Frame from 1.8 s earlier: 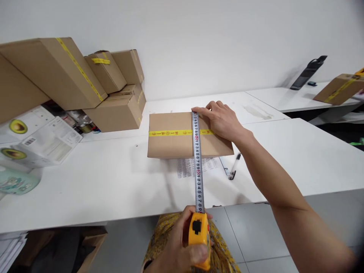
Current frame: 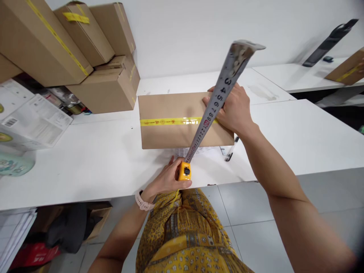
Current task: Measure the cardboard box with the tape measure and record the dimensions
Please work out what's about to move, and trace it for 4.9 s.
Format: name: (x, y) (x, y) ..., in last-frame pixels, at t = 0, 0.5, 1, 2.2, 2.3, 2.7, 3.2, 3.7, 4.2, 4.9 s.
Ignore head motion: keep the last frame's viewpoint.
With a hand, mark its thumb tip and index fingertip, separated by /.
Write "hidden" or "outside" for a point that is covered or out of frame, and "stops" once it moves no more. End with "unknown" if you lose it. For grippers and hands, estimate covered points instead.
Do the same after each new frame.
cardboard box with yellow tape stripe: (185, 121) (185, 109) (185, 109) (183, 102) (183, 90) (180, 108) (176, 113) stops
yellow tape measure: (185, 172) (185, 172) (185, 175) (137, 126) (136, 129) (143, 135) (151, 96) (162, 105) stops
clear pen with black cap: (231, 149) (231, 149) (231, 149) (231, 149) (231, 149) (231, 149) (231, 149) (233, 140) (243, 149) (225, 129)
left hand: (191, 182)/(187, 166) (191, 181)/(187, 167) (191, 187)/(190, 166) (134, 117)/(141, 118) (134, 121)/(139, 121) (151, 134)/(145, 129) (161, 106)/(152, 85) (205, 148)/(213, 140) (214, 193)/(212, 163) (214, 190)/(213, 164)
right hand: (206, 97)/(205, 93) (210, 72)/(207, 73) (245, 63)/(238, 64) (228, 98)/(210, 96) (230, 97)/(217, 89) (214, 111)/(218, 106) (231, 116)/(230, 117) (236, 135)/(234, 134) (224, 148)/(224, 147) (211, 144)/(215, 150)

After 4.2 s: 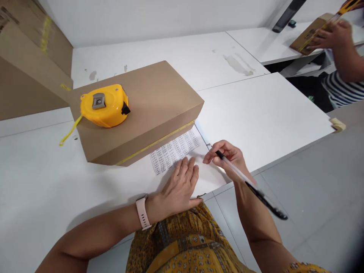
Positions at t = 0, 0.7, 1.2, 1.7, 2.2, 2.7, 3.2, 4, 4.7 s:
clear pen with black cap: (250, 184) (212, 140) (217, 149) (238, 146) (221, 150) (216, 152) (222, 152) (202, 167) (202, 166)
left hand: (203, 200)/(197, 166) (203, 197)/(198, 167) (203, 197)/(197, 166) (203, 197)/(197, 166) (203, 197)/(197, 165) (203, 195)/(197, 167) (202, 195)/(197, 170) (199, 192)/(196, 170) (199, 192)/(197, 170)
right hand: (212, 158)/(211, 152) (194, 147)/(199, 152) (195, 148)/(202, 153) (214, 138)/(219, 144) (197, 148)/(204, 153) (192, 151)/(198, 153) (204, 141)/(209, 147) (183, 158)/(192, 162) (184, 159)/(192, 163)

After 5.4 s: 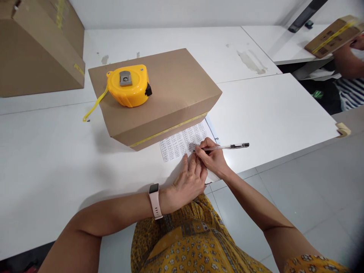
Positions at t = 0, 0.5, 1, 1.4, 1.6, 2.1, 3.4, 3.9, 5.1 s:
yellow tape measure: (129, 86) (129, 86) (129, 86) (129, 86) (129, 86) (129, 86) (129, 86) (131, 85) (14, 117)
clear pen with black cap: (222, 148) (223, 147) (223, 147) (223, 147) (223, 146) (223, 147) (240, 147) (233, 156) (233, 156)
left hand: (205, 182)/(204, 160) (206, 182)/(204, 160) (205, 181)/(204, 159) (205, 182)/(204, 160) (205, 181)/(204, 160) (205, 182)/(204, 160) (206, 186)/(204, 162) (146, 98)/(125, 59) outside/(27, 108)
right hand: (195, 147)/(201, 152) (196, 147)/(202, 151) (197, 147)/(203, 151) (197, 146)/(203, 151) (197, 146)/(203, 151) (197, 146)/(204, 151) (227, 131)/(224, 129) (239, 131)/(233, 121) (214, 52)/(217, 65)

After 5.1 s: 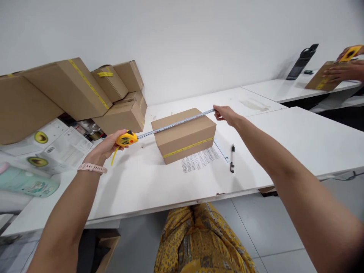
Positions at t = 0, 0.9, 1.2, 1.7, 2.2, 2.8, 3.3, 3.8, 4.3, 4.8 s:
cardboard box with yellow tape stripe: (184, 135) (184, 135) (184, 135) (184, 135) (184, 135) (184, 135) (184, 135) (179, 135) (179, 126) (179, 127)
yellow tape measure: (127, 139) (138, 139) (138, 139) (177, 194) (199, 156) (201, 155) (170, 172) (153, 159) (167, 165) (187, 179)
left hand: (129, 131)/(132, 136) (141, 128)/(143, 136) (141, 128)/(143, 137) (176, 186)/(183, 174) (193, 142)/(196, 148) (195, 141)/(198, 147) (174, 167)/(164, 156) (156, 154)/(149, 149) (169, 160)/(164, 148) (188, 176)/(188, 165)

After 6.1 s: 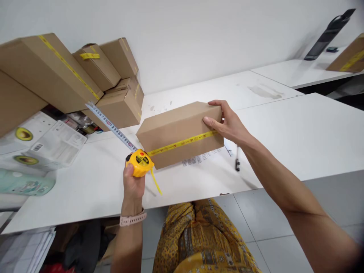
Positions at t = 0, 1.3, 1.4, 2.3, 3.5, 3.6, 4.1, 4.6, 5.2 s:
cardboard box with yellow tape stripe: (182, 135) (182, 120) stops
yellow tape measure: (140, 163) (186, 180) (182, 171) (157, 117) stops
clear pen with black cap: (238, 158) (238, 158) (238, 158) (252, 155) (235, 149) stops
left hand: (131, 160)/(135, 155) (190, 191)/(182, 160) (185, 178)/(177, 154) (210, 174)/(209, 164) (211, 180)/(209, 166) stops
right hand: (205, 118)/(209, 101) (211, 156)/(204, 153) (217, 152)/(213, 150) (232, 148)/(233, 152) (212, 152)/(219, 157) stops

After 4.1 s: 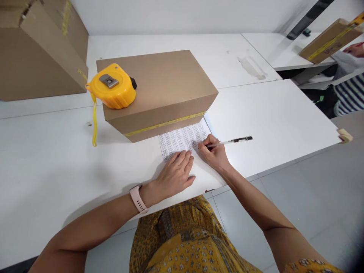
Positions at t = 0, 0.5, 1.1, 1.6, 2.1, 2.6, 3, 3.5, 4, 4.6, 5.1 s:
yellow tape measure: (114, 86) (114, 86) (114, 86) (114, 86) (114, 86) (114, 86) (114, 86) (114, 86) (114, 86) (110, 84) (169, 142)
clear pen with black cap: (227, 143) (227, 142) (229, 143) (229, 143) (230, 143) (231, 144) (231, 144) (231, 143) (247, 151) (283, 173) (283, 173)
left hand: (195, 174)/(193, 159) (195, 174)/(192, 159) (194, 174)/(192, 158) (194, 174)/(192, 159) (194, 174)/(192, 158) (194, 175)/(192, 158) (194, 174)/(192, 158) (194, 174)/(192, 159) (191, 169)/(193, 158) (131, 101)/(106, 79) (179, 156)/(168, 137)
right hand: (198, 143)/(206, 149) (199, 143)/(206, 149) (199, 143)/(207, 148) (200, 143)/(208, 148) (201, 142)/(208, 147) (201, 142)/(208, 147) (201, 142)/(209, 146) (201, 142)/(209, 147) (228, 134)/(224, 129) (243, 132)/(237, 124) (232, 131)/(206, 132)

